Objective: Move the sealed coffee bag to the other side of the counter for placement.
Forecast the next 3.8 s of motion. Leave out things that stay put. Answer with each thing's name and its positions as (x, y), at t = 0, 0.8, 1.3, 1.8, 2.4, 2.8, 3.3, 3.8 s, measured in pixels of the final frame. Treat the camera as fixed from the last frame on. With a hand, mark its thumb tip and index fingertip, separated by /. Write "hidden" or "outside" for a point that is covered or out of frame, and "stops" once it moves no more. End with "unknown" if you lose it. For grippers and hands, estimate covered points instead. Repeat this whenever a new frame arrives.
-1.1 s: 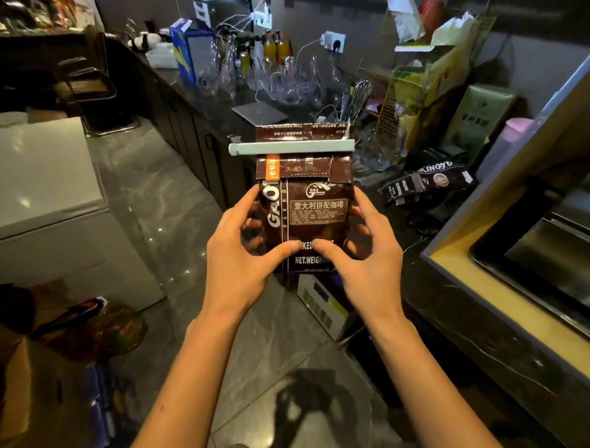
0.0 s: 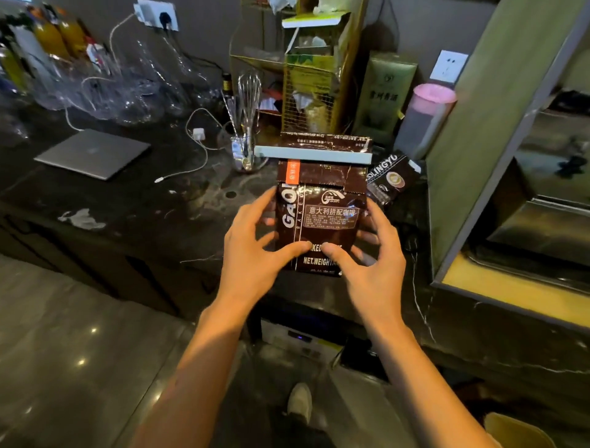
brown coffee bag with light blue sealing clip: (321, 207) (350, 202) (357, 202) (358, 203) (354, 192) (355, 192) (354, 187) (354, 179)
brown coffee bag with orange cup logo: (391, 178) (391, 178) (391, 178) (391, 178) (369, 149) stops
left hand: (308, 245)/(281, 188) (333, 215)/(335, 187) (339, 211)/(347, 190) (341, 211)/(351, 189) (347, 204)/(345, 177) (350, 199)/(345, 174) (350, 188)/(349, 165) (342, 181)/(338, 161)
right hand: (326, 244)/(371, 197) (341, 217)/(370, 204) (351, 214)/(373, 207) (355, 217)/(376, 211) (357, 205)/(374, 197) (356, 209)/(374, 197) (355, 206)/(380, 189) (360, 185)/(379, 171)

